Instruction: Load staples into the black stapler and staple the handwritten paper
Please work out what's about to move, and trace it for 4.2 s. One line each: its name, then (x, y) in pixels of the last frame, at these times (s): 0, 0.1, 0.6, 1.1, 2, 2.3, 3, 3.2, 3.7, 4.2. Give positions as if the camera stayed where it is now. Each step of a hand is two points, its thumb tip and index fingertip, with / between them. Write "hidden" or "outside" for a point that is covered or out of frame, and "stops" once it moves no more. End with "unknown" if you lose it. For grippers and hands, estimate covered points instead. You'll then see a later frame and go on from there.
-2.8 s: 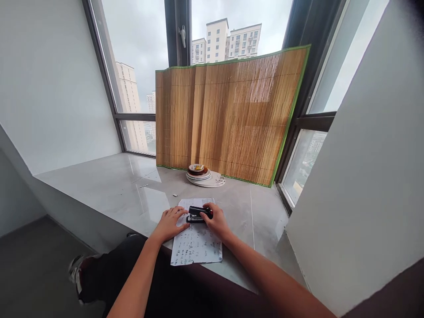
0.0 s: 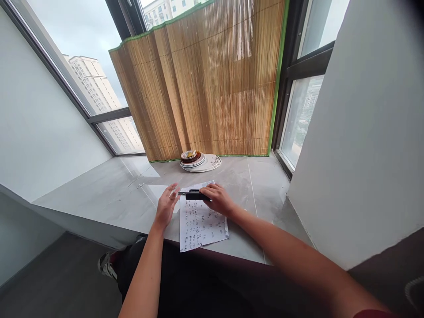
small strip of staples: (172, 188) (172, 188) (172, 188) (172, 188) (172, 188) (172, 188) (171, 194) stops
small strip of staples: hidden hidden hidden (180, 198) (186, 204) (189, 205) (226, 181) stops
left hand: (177, 193)/(179, 185) (173, 189)/(181, 187) (179, 195)/(185, 193) (179, 197)/(184, 192) (189, 208)/(188, 201) (188, 208)/(188, 202) (172, 195)/(177, 189) (169, 197)/(176, 193) (171, 200)/(175, 196) (176, 193)/(176, 191)
right hand: (203, 198)/(198, 195) (202, 199)/(194, 197) (199, 203)/(190, 203) (205, 194)/(201, 190) (191, 213)/(189, 209) (193, 209)/(191, 208) (229, 183)/(227, 182) (229, 182)/(227, 180) (229, 185)/(225, 182) (206, 191)/(204, 184)

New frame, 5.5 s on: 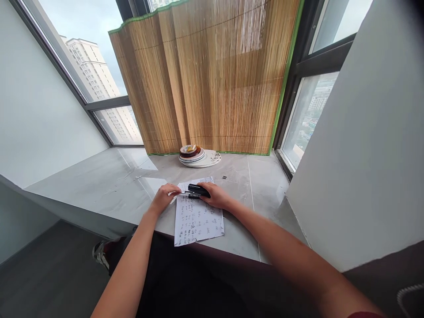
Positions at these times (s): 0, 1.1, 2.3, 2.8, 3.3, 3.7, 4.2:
black stapler: (198, 192) (202, 192) (210, 198) (210, 198) (210, 198) (205, 191) (205, 192)
left hand: (179, 191)/(181, 193) (184, 193)/(184, 191) (154, 180)/(157, 179) (178, 190)/(181, 190) (187, 200)/(190, 196) stops
right hand: (201, 198)/(195, 186) (206, 199)/(203, 193) (177, 192)/(173, 185) (204, 187)/(199, 182) (205, 183)/(207, 186) (209, 195)/(206, 188) (217, 186)/(212, 185)

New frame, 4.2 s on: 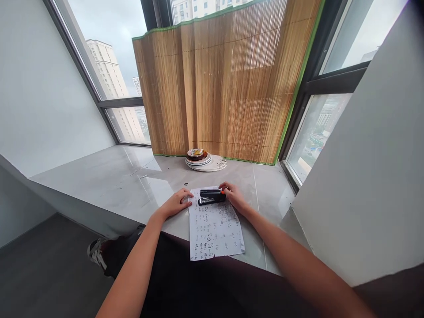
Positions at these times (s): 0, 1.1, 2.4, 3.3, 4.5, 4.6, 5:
black stapler: (212, 196) (207, 197) (207, 197) (205, 197) (202, 198) (202, 198) (204, 192)
left hand: (193, 203)/(194, 198) (194, 210)/(196, 199) (194, 210)/(195, 199) (193, 210)/(195, 200) (189, 197)/(192, 194) stops
right hand: (224, 190)/(219, 189) (225, 191)/(218, 191) (221, 191)/(231, 196) (219, 192)/(229, 201) (210, 202)/(204, 203) (210, 202)/(204, 203) (214, 195)/(209, 194)

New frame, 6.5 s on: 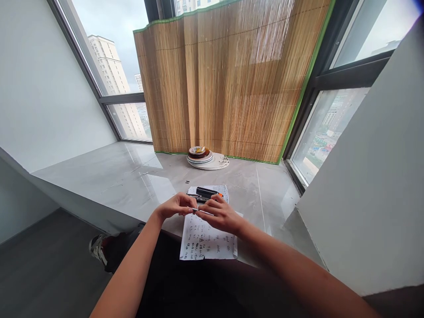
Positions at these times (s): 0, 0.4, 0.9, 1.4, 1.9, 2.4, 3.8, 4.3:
black stapler: (208, 195) (208, 195) (208, 195) (208, 195) (206, 196) (206, 195) (208, 194) (204, 203)
small strip of staples: (195, 210) (216, 184) (227, 186) stops
small strip of staples: (187, 182) (187, 182) (188, 182) (179, 184) (184, 185) (190, 191) hidden hidden
left hand: (194, 211)/(195, 213) (183, 185)/(184, 187) (185, 187)/(190, 182) (182, 185)/(184, 186) (188, 187)/(188, 182) (194, 195)/(195, 193) (196, 194)/(194, 193) (191, 193)/(195, 193)
right hand: (201, 216)/(196, 215) (220, 189)/(217, 190) (231, 189)/(227, 187) (234, 189)/(228, 184) (208, 201)/(205, 190) (210, 199)/(206, 189) (210, 197)/(208, 190) (204, 209)/(202, 199)

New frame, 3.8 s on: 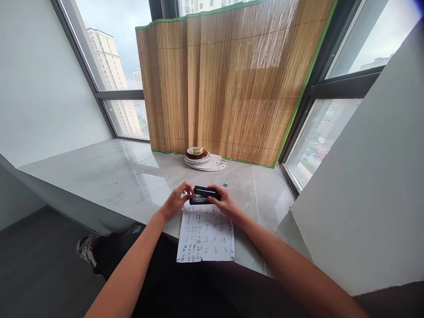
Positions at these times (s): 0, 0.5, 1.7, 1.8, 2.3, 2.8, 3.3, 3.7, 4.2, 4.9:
black stapler: (205, 195) (201, 203) (225, 199) (225, 198) (221, 198) (220, 198) (219, 196) (217, 188) (201, 203) (242, 216)
handwritten paper: (206, 228) (206, 228) (181, 212) (179, 212) (172, 218) stops
left hand: (193, 195)/(191, 193) (189, 194)/(192, 194) (204, 213)/(211, 207) (205, 218)/(214, 209) (206, 221)/(216, 211) (206, 222)/(215, 211) (205, 222)/(214, 211) (196, 199)/(199, 201) (183, 187)/(183, 195) (182, 187)/(182, 196)
right hand: (207, 198)/(205, 190) (201, 210)/(200, 199) (223, 201)/(218, 194) (222, 199)/(216, 192) (219, 198)/(211, 193) (220, 198)/(211, 194) (221, 202)/(211, 194) (217, 192)/(216, 182) (202, 206)/(202, 200) (226, 190)/(224, 187)

